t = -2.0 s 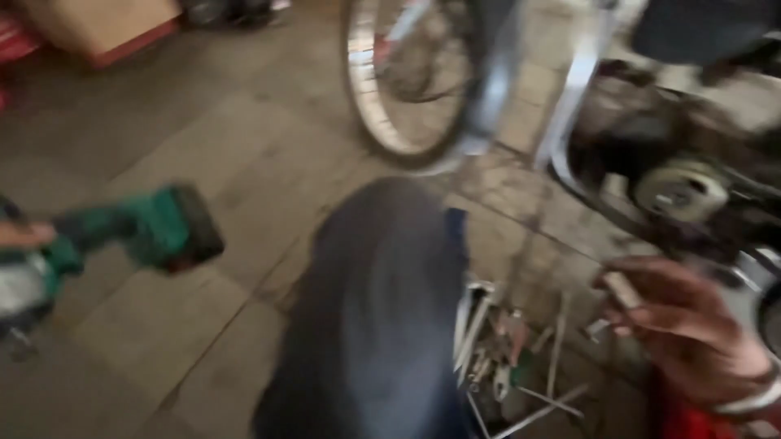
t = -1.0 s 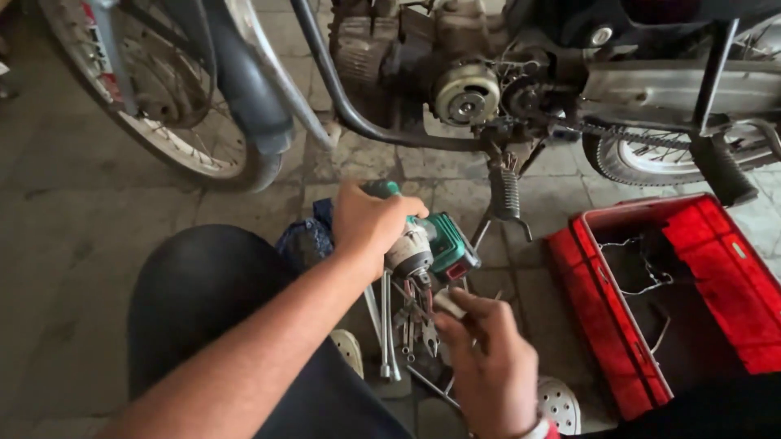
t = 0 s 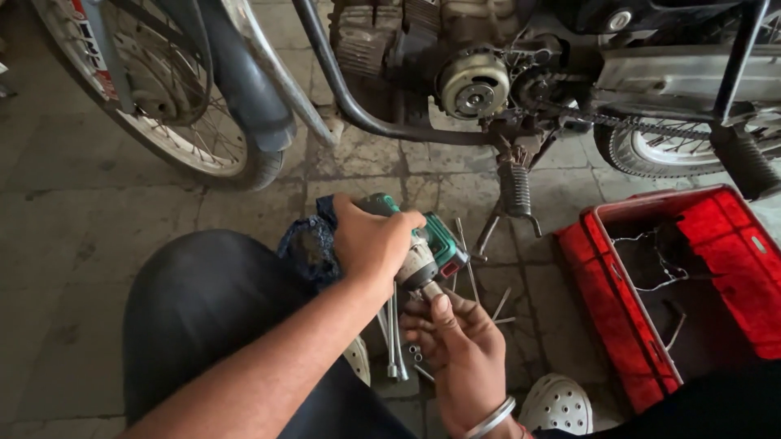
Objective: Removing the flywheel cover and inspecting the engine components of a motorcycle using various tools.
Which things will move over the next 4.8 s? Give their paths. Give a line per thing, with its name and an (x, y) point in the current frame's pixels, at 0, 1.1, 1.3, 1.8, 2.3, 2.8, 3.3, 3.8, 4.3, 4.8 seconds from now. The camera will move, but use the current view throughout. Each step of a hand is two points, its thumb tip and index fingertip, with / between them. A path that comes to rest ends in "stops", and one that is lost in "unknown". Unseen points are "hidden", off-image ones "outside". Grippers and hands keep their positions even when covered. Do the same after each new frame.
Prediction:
green cordless impact wrench: (415, 246) (503, 291) (497, 294) (501, 313) (506, 314) (517, 303) (510, 308) (496, 272) (491, 234) (495, 233)
small steel socket: (432, 293) (437, 232) hidden hidden hidden hidden hidden hidden (470, 176) (472, 176)
left hand: (418, 217)/(368, 200) (461, 148)/(434, 152) (450, 183)/(455, 211) (467, 201)/(476, 225) (475, 202)/(484, 229) (479, 195)/(494, 219) (481, 201)/(490, 222) (489, 189)/(493, 209) (517, 200)/(478, 180) (522, 196)/(486, 186)
right hand: (443, 299)/(434, 296) (464, 310)/(467, 292) (458, 320)/(463, 283) (451, 317)/(487, 262) (462, 319)/(497, 260) (484, 313)/(514, 274) (464, 322)/(496, 267) (458, 284)/(474, 264) (460, 236)/(465, 219) (438, 238)/(433, 225)

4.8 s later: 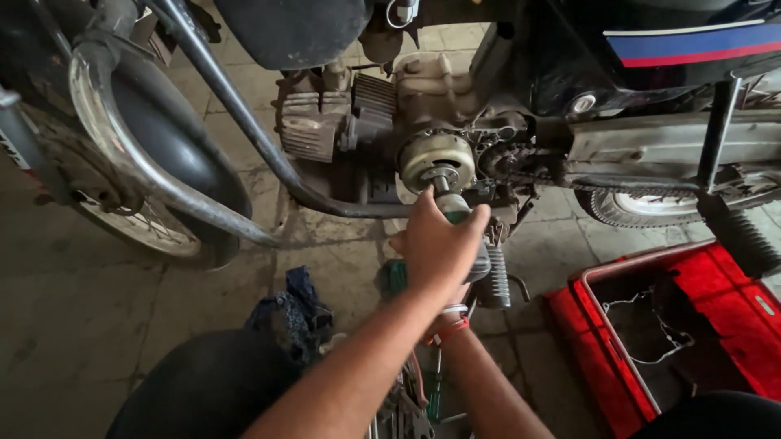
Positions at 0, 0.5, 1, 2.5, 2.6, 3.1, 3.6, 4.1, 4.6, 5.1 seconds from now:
green cordless impact wrench: (466, 244) (469, 225) (473, 223) (452, 243) (449, 244) (446, 257) (473, 346) (568, 336) (573, 346) (568, 346)
small steel socket: (441, 185) (451, 184) (451, 178) hidden hidden (437, 183) (431, 180) (425, 189) (422, 182) (459, 229)
left hand: (487, 210)/(453, 198) (486, 238)/(440, 184) (484, 236)/(446, 176) (451, 177)/(444, 183) (446, 170)/(444, 181) (437, 167)/(439, 177) (431, 168)/(436, 178) (423, 179)/(425, 185) (423, 169)/(434, 176) (456, 224)/(458, 231)
right hand: (411, 249)/(406, 234) (457, 259)/(440, 246) (443, 265)/(425, 252) (414, 248)/(433, 233) (413, 247)/(431, 234) (414, 262)/(433, 256) (435, 325)/(459, 331) (537, 325)/(557, 319) (540, 324)/(576, 313) (515, 356)/(513, 357)

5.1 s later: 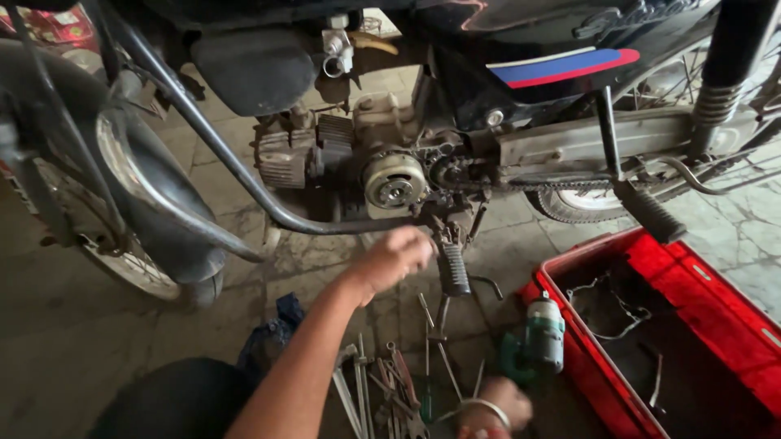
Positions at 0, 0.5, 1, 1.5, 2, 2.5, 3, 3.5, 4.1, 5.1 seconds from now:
small steel socket: (430, 248) (411, 292) (393, 334) (385, 329) (376, 310) (382, 307) (388, 304) (388, 304) (388, 304) hidden
T-handled flywheel puller: hidden hidden (391, 386) (391, 386) (391, 386) (391, 386) (382, 352) (397, 311) (422, 266) (416, 188)
left hand: (425, 242)/(428, 249) (397, 347)/(408, 335) (387, 339)/(384, 329) (383, 337)/(376, 322) (372, 315)/(366, 306) (383, 289)/(374, 278) (388, 264)/(380, 260) (346, 215)/(331, 231) (424, 240)/(431, 249) (411, 186)/(403, 194)
right hand: (502, 371)/(500, 372) (427, 330)/(408, 332) outside (628, 367)/(625, 373) (643, 379)/(644, 380) (449, 392)/(452, 386) (385, 363)/(401, 337) (389, 327)/(405, 315) (427, 268)/(430, 254) (408, 196)/(407, 196)

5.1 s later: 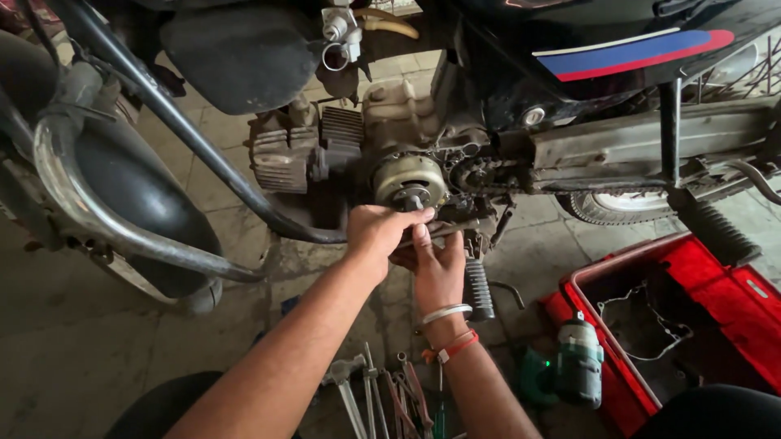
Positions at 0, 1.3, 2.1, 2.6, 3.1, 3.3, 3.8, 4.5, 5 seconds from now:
right hand: (423, 226)/(422, 223) (407, 228)/(417, 223) (405, 228)/(416, 224) (407, 228)/(419, 223) (410, 227)/(423, 226) (412, 228)/(424, 228) stops

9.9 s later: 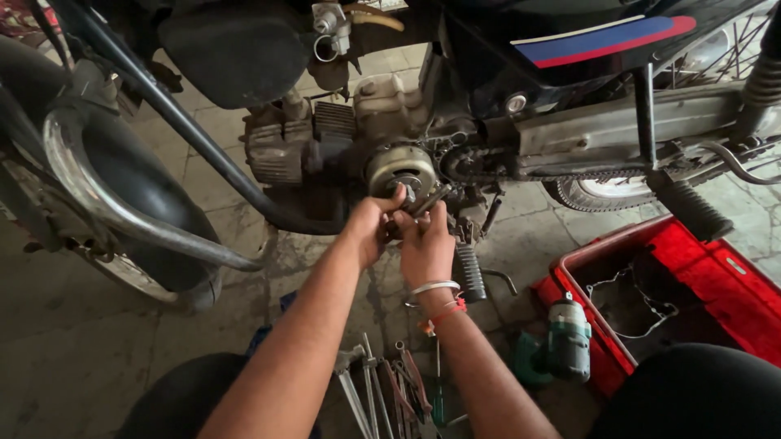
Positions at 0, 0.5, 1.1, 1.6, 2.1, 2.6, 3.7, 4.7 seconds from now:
T-handled flywheel puller: (420, 202) (423, 197) (425, 200) (420, 202) (410, 200) (396, 187) (383, 197) (397, 195)
left hand: (405, 185)/(411, 204) (414, 187)/(392, 199) (415, 185)/(400, 200) (414, 186)/(393, 200) (402, 176)/(391, 190) (398, 154)/(397, 188) (397, 157)/(401, 177) (402, 159)/(396, 181)
right hand: (398, 213)/(415, 212) (402, 217)/(418, 212) (409, 217)/(423, 207) (401, 217)/(416, 205) (399, 203)/(418, 203) (390, 184)/(383, 193) (374, 199)/(391, 210) (384, 193)/(395, 207)

